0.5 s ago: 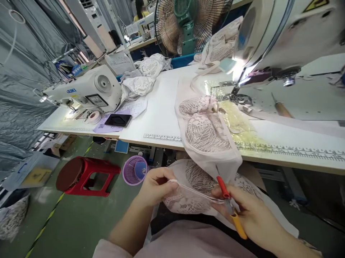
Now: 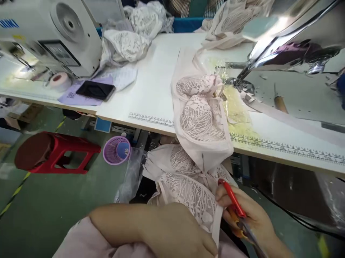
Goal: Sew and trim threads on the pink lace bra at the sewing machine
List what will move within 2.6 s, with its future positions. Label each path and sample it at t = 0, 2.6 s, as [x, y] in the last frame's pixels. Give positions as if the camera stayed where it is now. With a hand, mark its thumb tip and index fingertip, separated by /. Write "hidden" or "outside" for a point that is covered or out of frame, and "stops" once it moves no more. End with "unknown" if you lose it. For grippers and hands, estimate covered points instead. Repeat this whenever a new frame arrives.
red and yellow scissors: [241, 222] [298, 196]
pink lace bra: [191, 201] [244, 205]
left hand: outside [236, 186]/[228, 187]
right hand: [222, 204]/[221, 208] [266, 180]/[251, 173]

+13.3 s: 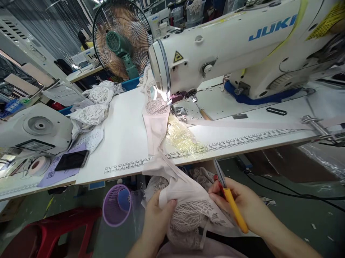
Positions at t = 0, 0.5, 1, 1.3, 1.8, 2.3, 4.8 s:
red and yellow scissors: [226, 191] [223, 193] [237, 201] [235, 209] [228, 207] [224, 195] hidden
pink lace bra: [191, 208] [190, 211] [192, 227] [192, 237] [194, 240] [189, 221] hidden
left hand: [175, 198]/[172, 192] [179, 204]/[175, 195] [171, 204]/[172, 192] [171, 212]/[175, 199] [176, 232]/[173, 201] [173, 212]/[178, 202] unknown
right hand: [209, 193]/[216, 197] [206, 198]/[212, 199] [219, 211]/[216, 204] [215, 218]/[213, 209] [208, 223]/[214, 211] [204, 203]/[210, 197] unknown

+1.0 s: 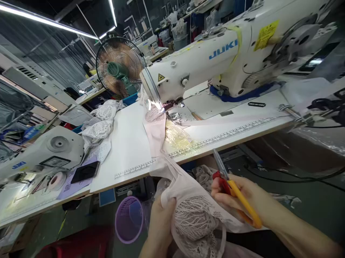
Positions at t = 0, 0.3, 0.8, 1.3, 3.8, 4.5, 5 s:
red and yellow scissors: [229, 183] [229, 191] [223, 191] [219, 182] hidden hidden [188, 199]
pink lace bra: [195, 214] [196, 223] [198, 226] [193, 210] hidden [169, 214] [178, 219]
left hand: [175, 196]/[177, 189] [175, 202]/[179, 193] [181, 219]/[178, 196] [178, 203]/[183, 197] unknown
right hand: [213, 193]/[215, 191] [212, 201]/[213, 197] [206, 206]/[214, 198] [202, 190]/[210, 188] unknown

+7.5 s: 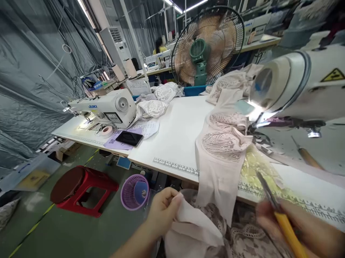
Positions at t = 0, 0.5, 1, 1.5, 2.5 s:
red and yellow scissors: hidden [167, 139] [213, 205] [261, 254] outside
pink lace bra: [222, 138] [177, 124] [184, 121] stops
pink lace bra: [191, 233] [130, 211] [163, 238] outside outside
left hand: [183, 195]/[179, 203] [125, 182]/[138, 182] [168, 187]/[177, 189] [249, 223]/[238, 218] outside/[280, 249]

